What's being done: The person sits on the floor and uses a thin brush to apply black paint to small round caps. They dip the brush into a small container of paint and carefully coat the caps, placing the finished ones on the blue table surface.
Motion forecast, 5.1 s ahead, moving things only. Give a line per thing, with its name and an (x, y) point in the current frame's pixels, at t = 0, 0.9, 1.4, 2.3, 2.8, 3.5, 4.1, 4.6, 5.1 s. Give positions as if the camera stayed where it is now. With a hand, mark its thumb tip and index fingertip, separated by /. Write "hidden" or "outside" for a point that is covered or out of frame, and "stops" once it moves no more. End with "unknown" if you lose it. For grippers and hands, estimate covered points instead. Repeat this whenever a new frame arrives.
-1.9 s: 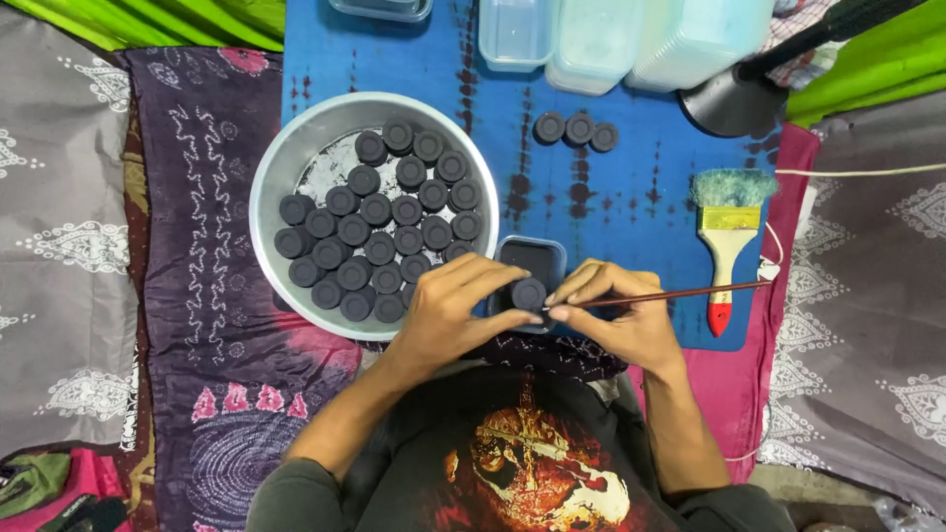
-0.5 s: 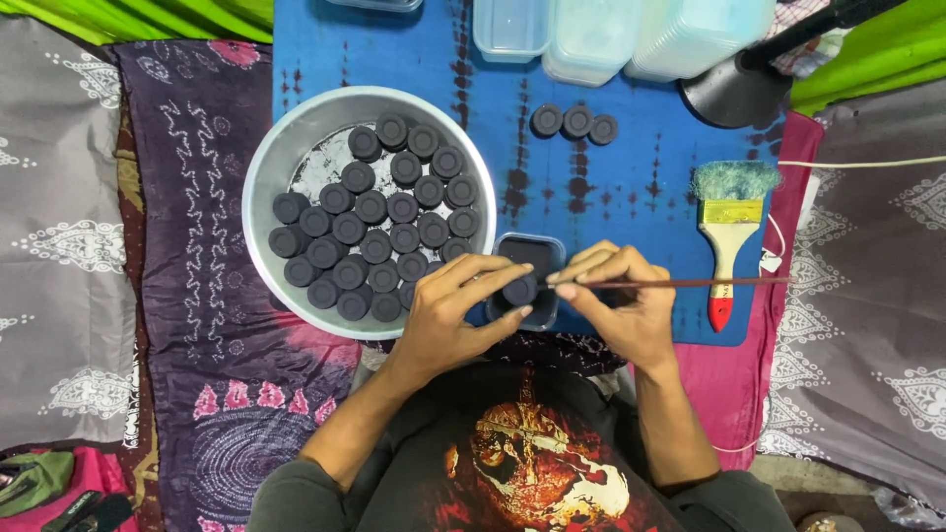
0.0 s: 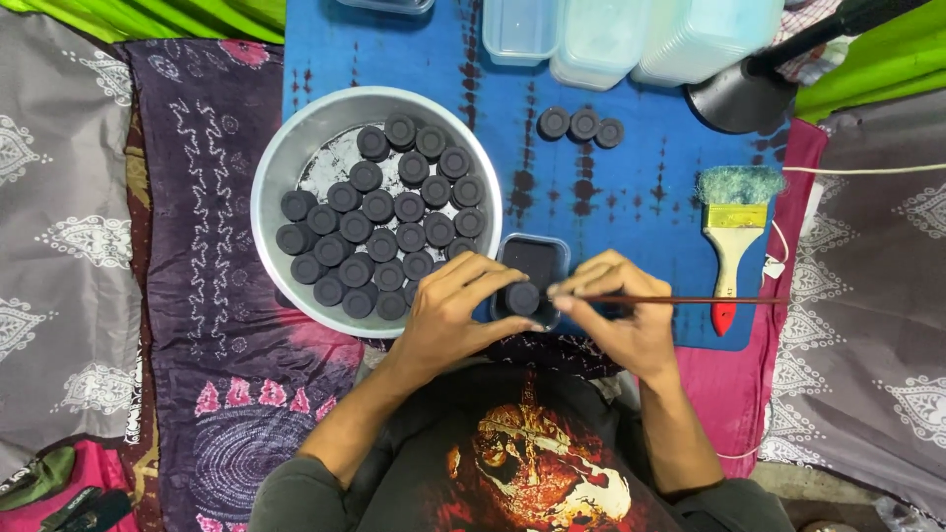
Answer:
thin red-brown paintbrush: (664, 300) (649, 283) (644, 274) (652, 292) (644, 272) stops
right hand: (549, 295)/(576, 300) (551, 299)/(575, 299) (546, 282)/(571, 284) (556, 297)/(579, 295) (552, 275)/(576, 276) (552, 287)/(575, 286) stops

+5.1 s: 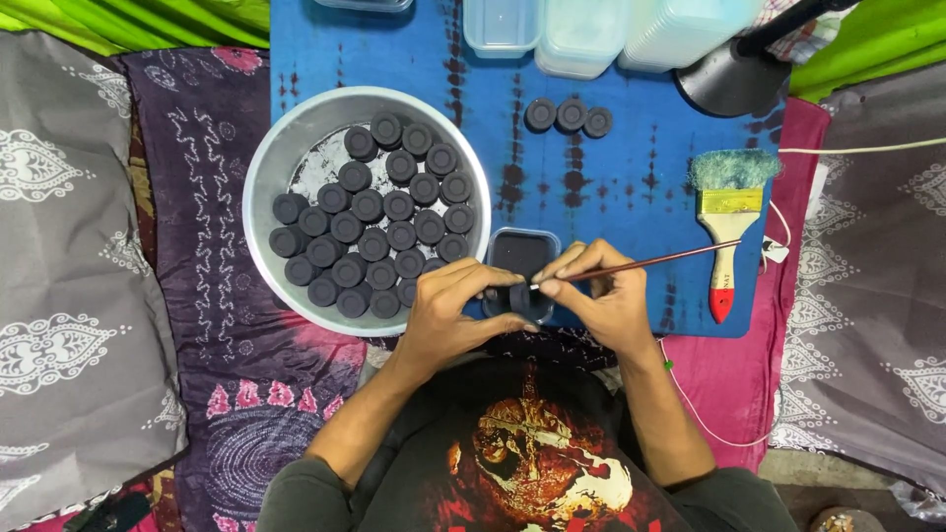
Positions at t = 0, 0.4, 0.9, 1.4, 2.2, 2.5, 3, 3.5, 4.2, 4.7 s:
thin red-brown paintbrush: (631, 265) (633, 273) (629, 282) (626, 278) (625, 270) (629, 265) (626, 275) (624, 277) (651, 269) (638, 278)
right hand: (538, 282)/(561, 282) (537, 287)/(561, 287) (532, 296)/(557, 297) (534, 298)/(556, 295) (536, 293)/(559, 291) (538, 281)/(561, 283) (535, 296)/(560, 291) (529, 299)/(553, 295) (572, 266)/(593, 269) (567, 279)/(581, 280)

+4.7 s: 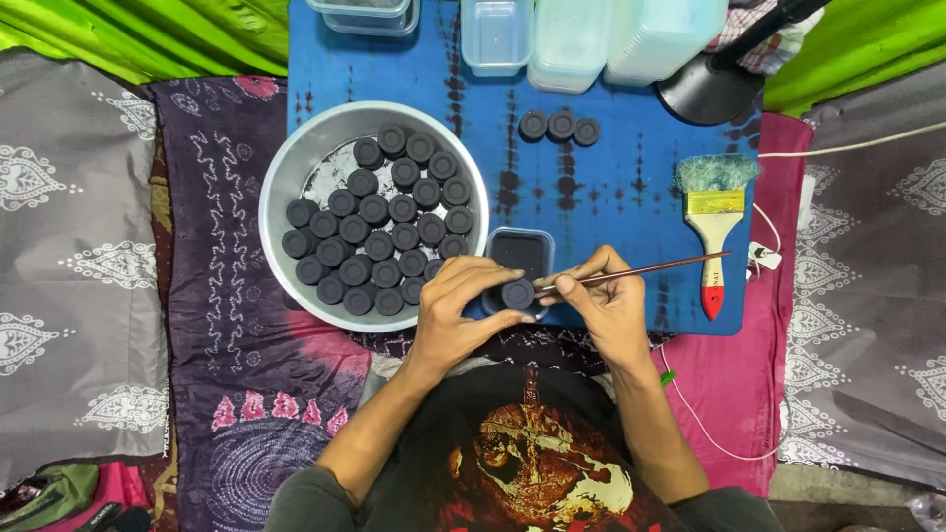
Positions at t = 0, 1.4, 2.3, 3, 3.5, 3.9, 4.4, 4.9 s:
thin red-brown paintbrush: (630, 272) (627, 282) (638, 254) (637, 249) (621, 284) (621, 290) (638, 275) (618, 257)
left hand: (526, 314)/(516, 277) (515, 311)/(502, 271) (522, 311)/(508, 271) (522, 306)/(519, 258) (516, 304)/(518, 244) (509, 294)/(528, 261) (522, 308)/(504, 265) (517, 297)/(507, 268)
right hand: (563, 276)/(577, 277) (526, 294)/(553, 295) (552, 259)/(576, 263) (561, 266)/(582, 267) (529, 295)/(529, 276) (531, 288)/(529, 276) (554, 268)/(566, 265) (529, 286)/(547, 279)

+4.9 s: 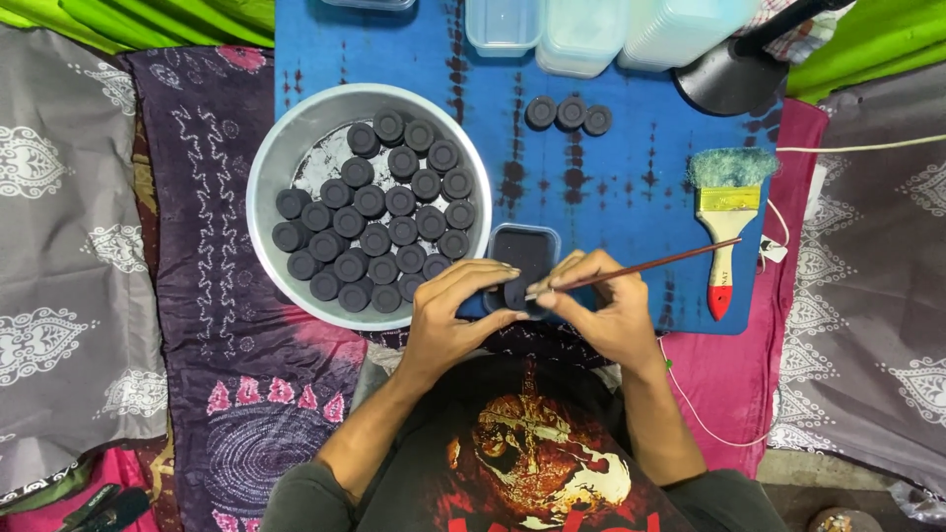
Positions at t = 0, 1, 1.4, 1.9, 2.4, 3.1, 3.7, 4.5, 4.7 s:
thin red-brown paintbrush: (631, 269) (622, 257) (623, 248) (624, 244) (647, 257) (639, 268) stops
left hand: (524, 309)/(514, 278) (522, 301)/(502, 261) (519, 310)/(505, 277) (512, 308)/(502, 275) (526, 320)/(514, 281) (531, 321)/(530, 282) (532, 317)/(527, 275) stops
right hand: (536, 296)/(555, 289) (533, 281)/(553, 278) (536, 288)/(557, 281) (550, 265)/(563, 265) (564, 281)/(580, 279) (554, 286)/(573, 281) (548, 281)/(568, 275) (550, 267)/(571, 267) (543, 283)/(567, 283)

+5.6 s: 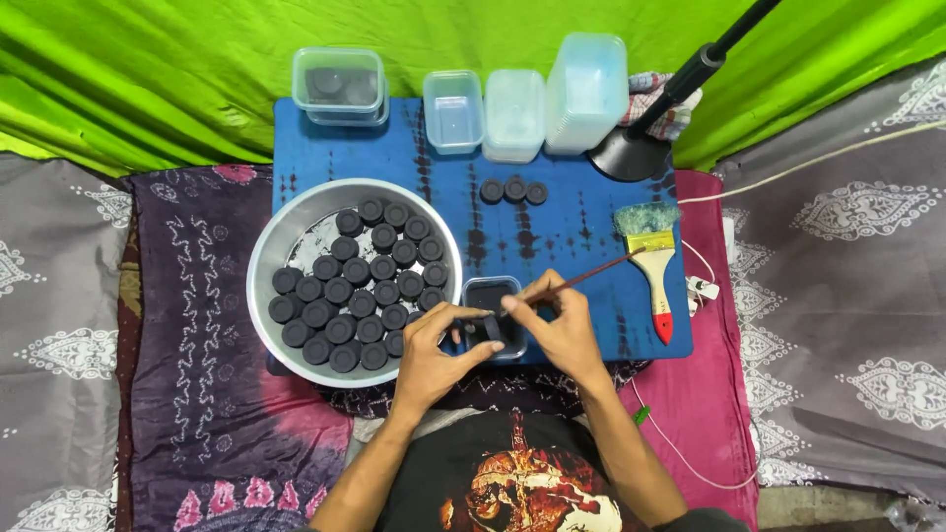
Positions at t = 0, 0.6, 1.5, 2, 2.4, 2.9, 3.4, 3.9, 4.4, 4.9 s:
thin red-brown paintbrush: (566, 285) (564, 291) (567, 282) (571, 284) (581, 302) (576, 302) (572, 297) (569, 294) (577, 294) (580, 295)
right hand: (506, 306)/(522, 306) (502, 317)/(521, 316) (508, 304)/(523, 305) (507, 307)/(524, 304) (514, 329)/(532, 330) (511, 327)/(525, 324) (512, 318)/(527, 318) (510, 314)/(526, 315) (515, 312)/(531, 313) (515, 307)/(532, 308)

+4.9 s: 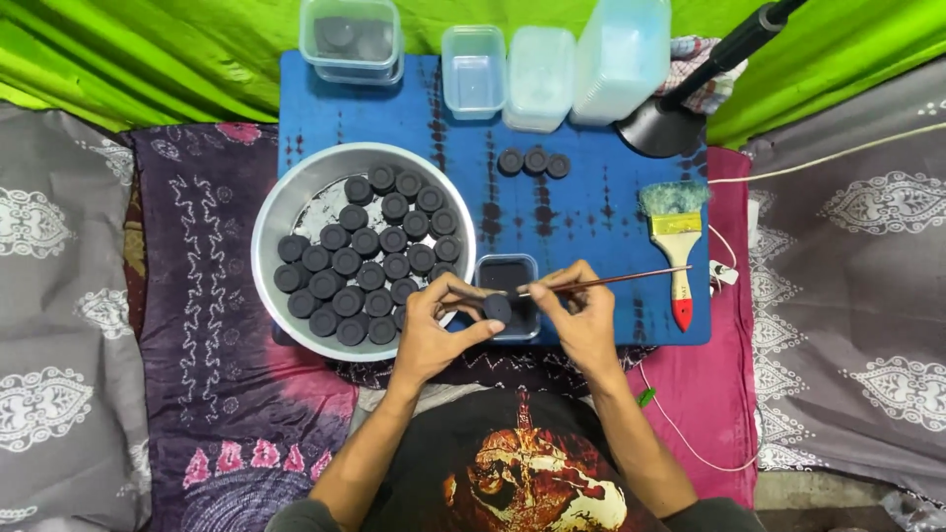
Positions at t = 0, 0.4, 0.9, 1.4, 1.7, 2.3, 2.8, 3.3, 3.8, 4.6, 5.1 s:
left hand: (504, 327)/(482, 299) (506, 327)/(487, 298) (510, 328)/(493, 300) (512, 329)/(498, 303) (514, 332)/(501, 304) (511, 331)/(499, 305) stops
right hand: (531, 288)/(549, 290) (527, 299)/(547, 299) (530, 291)/(547, 292) (535, 298)/(553, 298) (526, 309)/(548, 307) (522, 305)/(543, 301) (528, 305)/(546, 301) (541, 296)/(556, 296) (532, 288)/(549, 292) (522, 301)/(542, 303) (530, 315)/(548, 313)

